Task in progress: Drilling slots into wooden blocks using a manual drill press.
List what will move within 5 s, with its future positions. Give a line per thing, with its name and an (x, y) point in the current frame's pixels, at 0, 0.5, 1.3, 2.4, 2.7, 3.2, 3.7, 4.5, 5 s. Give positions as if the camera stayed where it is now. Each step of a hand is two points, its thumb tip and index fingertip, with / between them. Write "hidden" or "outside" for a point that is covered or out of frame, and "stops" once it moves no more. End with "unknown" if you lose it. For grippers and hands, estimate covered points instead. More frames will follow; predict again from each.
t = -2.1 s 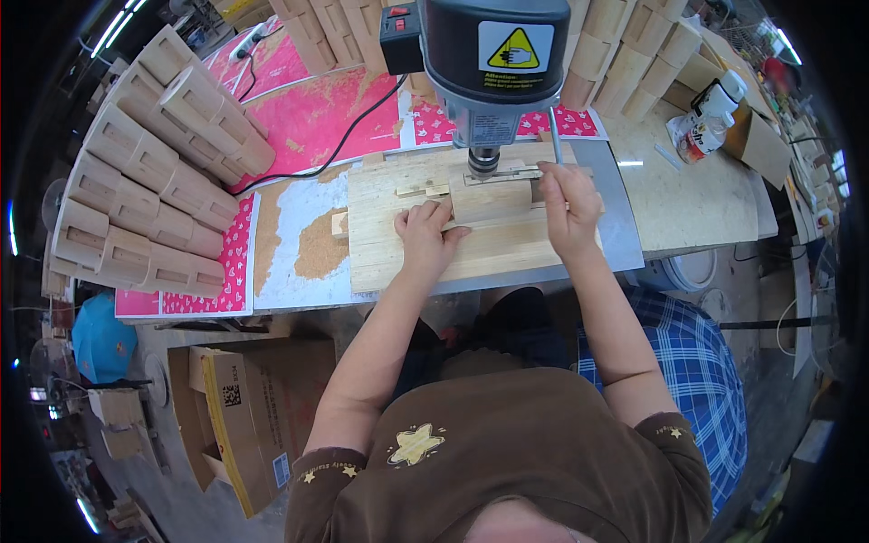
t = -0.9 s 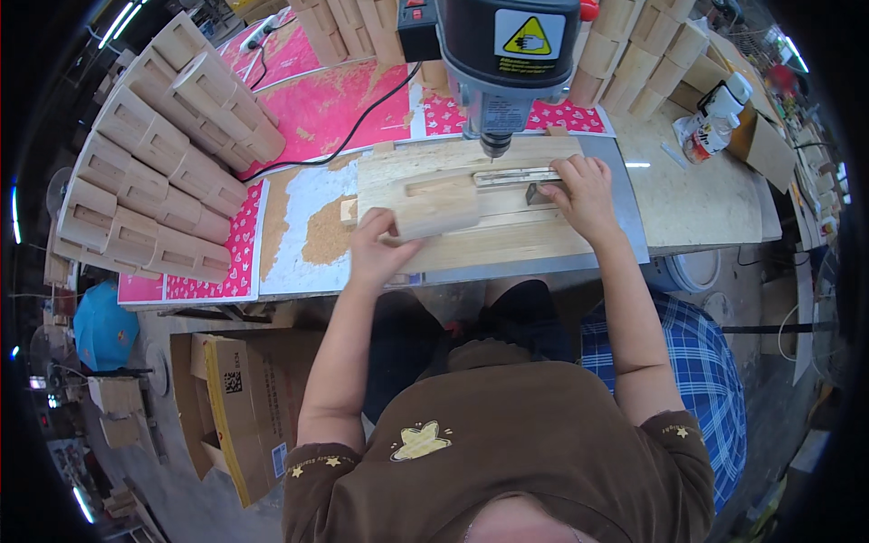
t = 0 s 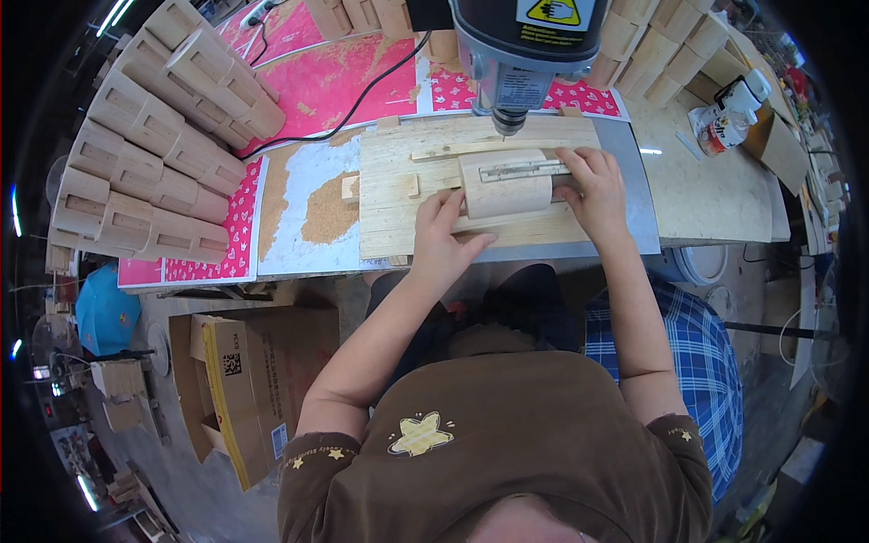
slotted wooden cylinder block: (506, 183) (481, 169) (481, 170) (509, 167) (511, 166) (510, 164) (441, 184) (509, 198) (481, 167)
wooden jig with metal guide: (546, 174) (527, 153) (527, 153) (556, 151) (555, 152) (558, 151) (539, 164) (550, 187) (526, 151)
drill press feed lever with red knob: hidden hidden (611, 135) (612, 128) (588, 139) (612, 16) hidden hidden hidden
left hand: (486, 232)/(463, 187) (462, 209)/(443, 167) (463, 208)/(446, 167) (488, 203)/(471, 163) (490, 204)/(472, 162) (492, 203)/(478, 165) (425, 211)/(410, 198) (488, 227)/(465, 199) (460, 208)/(442, 168)
right hand: (561, 189)/(561, 153) (574, 124)/(585, 94) (601, 136)/(597, 127) (605, 128)/(596, 126) (578, 145)/(573, 141) outside (568, 171)/(579, 152) (565, 198)/(573, 171) (548, 155)/(552, 129)

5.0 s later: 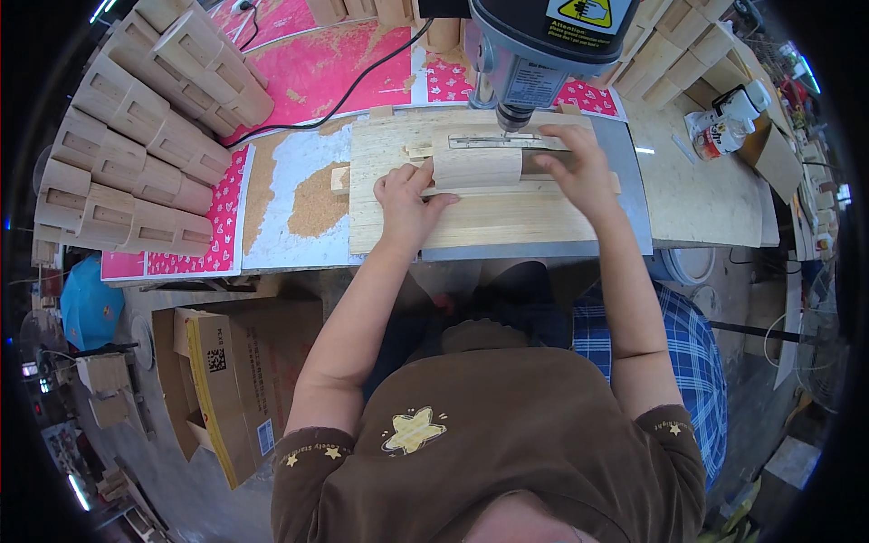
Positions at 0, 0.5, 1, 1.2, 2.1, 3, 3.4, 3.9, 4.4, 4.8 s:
slotted wooden cylinder block: (477, 162) (478, 164) (477, 163) (478, 164) (507, 163) (504, 160) (415, 182) (349, 210) (166, 46) (173, 36)
wooden jig with metal guide: (524, 148) (525, 149) (525, 149) (527, 148) (556, 148) (552, 147) (538, 166) (508, 190) (517, 202) (515, 205)
drill press feed lever with red knob: hidden (646, 14) (596, 132) (597, 134) (618, 130) hidden hidden hidden outside outside
left hand: (453, 203)/(437, 161) (453, 203)/(439, 162) (451, 203)/(439, 162) (452, 203)/(440, 163) (480, 200)/(468, 159) (484, 195)/(468, 162) (399, 206)/(388, 201) (314, 200)/(323, 210) (180, 29)/(156, 31) outside
right hand: (547, 153)/(553, 127) outside (583, 144)/(578, 134) (586, 141)/(580, 135) (602, 137)/(600, 139) (603, 67)/(595, 54) (564, 178)/(572, 151) (539, 198)/(547, 170) (549, 211)/(556, 180) (550, 216)/(555, 183)

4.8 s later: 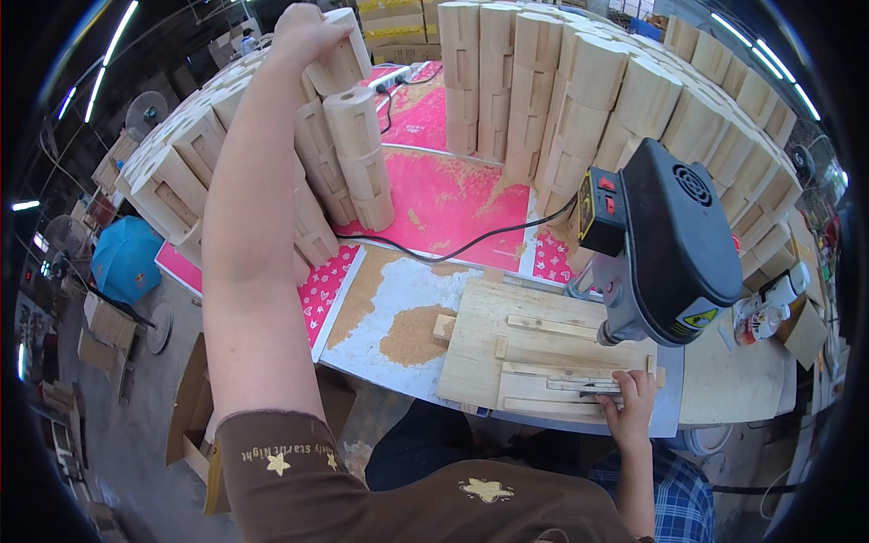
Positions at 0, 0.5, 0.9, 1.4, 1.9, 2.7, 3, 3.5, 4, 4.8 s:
slotted wooden cylinder block: (339, 57) (348, 77) (354, 67) (347, 77) (342, 71) (342, 72) (342, 72) (329, 63) (331, 74) (328, 74)
slotted wooden cylinder block: (365, 172) (365, 172) (365, 172) (366, 169) (365, 166) (365, 167) (384, 175) (374, 172) (379, 173) (366, 169)
left hand: (347, 32)/(325, 35) (362, 54)/(336, 48) (362, 77)/(321, 60) (391, 178)/(349, 176) (392, 176)/(349, 179) (392, 172)/(341, 180) (382, 117)/(310, 122) (362, 77)/(296, 76) (385, 139)/(318, 139) (395, 183)/(334, 172)

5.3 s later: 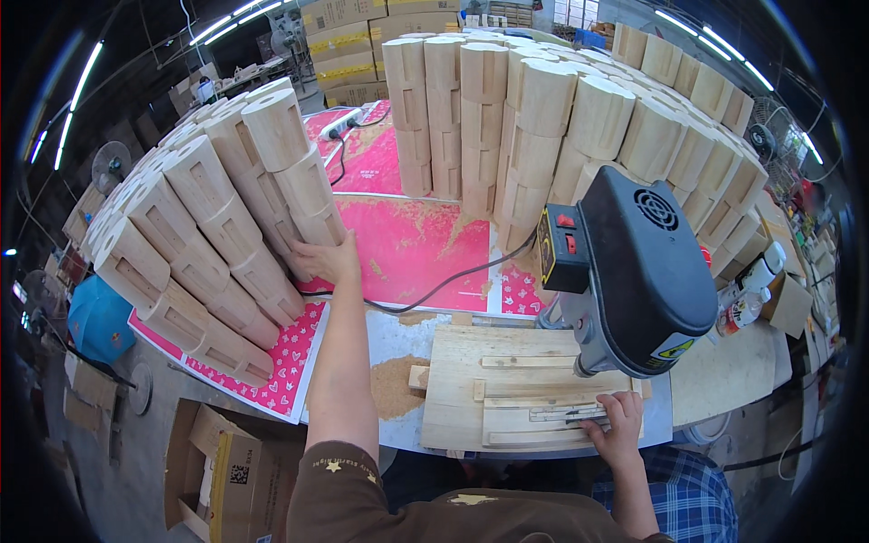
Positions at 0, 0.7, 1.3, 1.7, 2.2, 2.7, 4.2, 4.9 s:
slotted wooden cylinder block: (403, 64) (403, 64) (400, 76) (398, 86) (404, 111) (402, 120) outside (578, 505)
slotted wooden cylinder block: (409, 109) (409, 109) (409, 109) (411, 142) (407, 188) stops
slotted wooden cylinder block: (414, 148) (414, 148) (414, 148) (418, 189) (416, 239) (417, 242) stops
slotted wooden cylinder block: (417, 181) (417, 181) (421, 181) (425, 225) (424, 281) stops
left hand: (348, 231)/(289, 239) (417, 174)/(381, 150) (428, 170)/(408, 152) (435, 203)/(412, 188) (434, 255)/(409, 241) (441, 264)/(398, 233) (461, 451)/(462, 394) (495, 421)/(477, 370)
right hand: (586, 425)/(602, 400) (597, 433)/(608, 406) (593, 437)/(610, 418) (592, 436)/(607, 407) (579, 421)/(598, 399) (581, 416)/(598, 393) (595, 400)/(601, 381) (596, 405)/(600, 386)

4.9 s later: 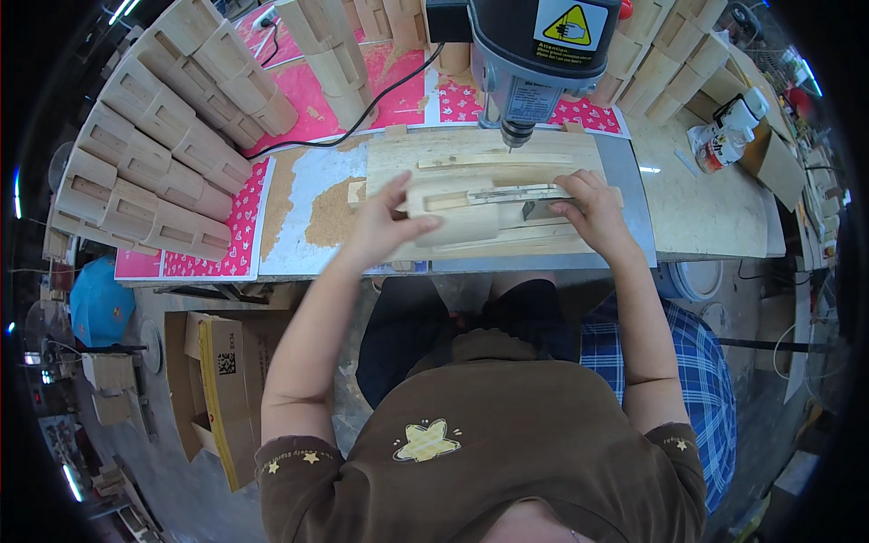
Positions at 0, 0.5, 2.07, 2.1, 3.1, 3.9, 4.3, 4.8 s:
slotted wooden cylinder block: (452, 210) (505, 182) (496, 198) (495, 193) (489, 178) (488, 178) (519, 174) (517, 179)
wooden jig with metal guide: (524, 198) (544, 168) (533, 187) (532, 182) (533, 165) (530, 165) (561, 161) (561, 165)
drill press feed lever with red knob: (625, 8) (625, 8) hidden hidden (622, 8) (616, 138) (621, 6) (593, 154)
left hand: (438, 225)/(416, 178) (488, 235)/(465, 186) (473, 238)/(458, 197) (474, 235)/(458, 193) (462, 213)/(455, 188) (464, 215)/(454, 184) (490, 210)/(481, 175) (489, 215)/(482, 179)
right hand: (556, 207)/(556, 184) (561, 182)/(564, 158) (556, 202)/(557, 176) (555, 197)/(556, 172) outside/(616, 5) (610, 136)/(609, 141) outside/(608, 4) (581, 163)/(579, 159)

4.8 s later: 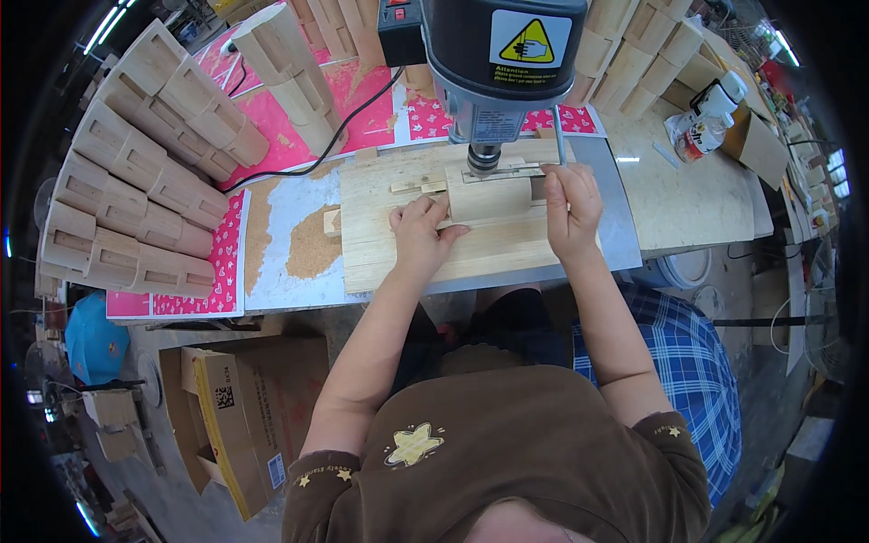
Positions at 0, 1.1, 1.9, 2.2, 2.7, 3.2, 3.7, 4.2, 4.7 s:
slotted wooden cylinder block: (489, 193) (464, 210) (440, 231) (490, 207) (462, 193) (464, 192) (457, 190) (465, 185) (499, 182)
wooden jig with metal guide: (532, 175) (512, 192) (501, 205) (533, 193) (505, 175) (510, 175) (500, 173) (509, 169) (542, 170)
drill press feed lever with red knob: (562, 164) (580, 9) (580, 9) (585, 9) (593, 8) (601, 7) (582, 128) (567, 150) (592, 15)
left hand: (464, 232)/(453, 196) (447, 246)/(432, 222) (414, 206)/(414, 231) (468, 218)/(443, 202) (455, 234)/(426, 191) (448, 233)/(427, 193) (438, 230)/(416, 199) (450, 228)/(428, 189) (480, 226)/(460, 187)
right hand: (551, 175)/(549, 171) (551, 199)/(556, 180) (540, 211)/(541, 189) (555, 207)/(556, 182) (533, 188)/(534, 158) outside (588, 134)/(581, 122) (567, 162)/(558, 151) outside/(582, 19)

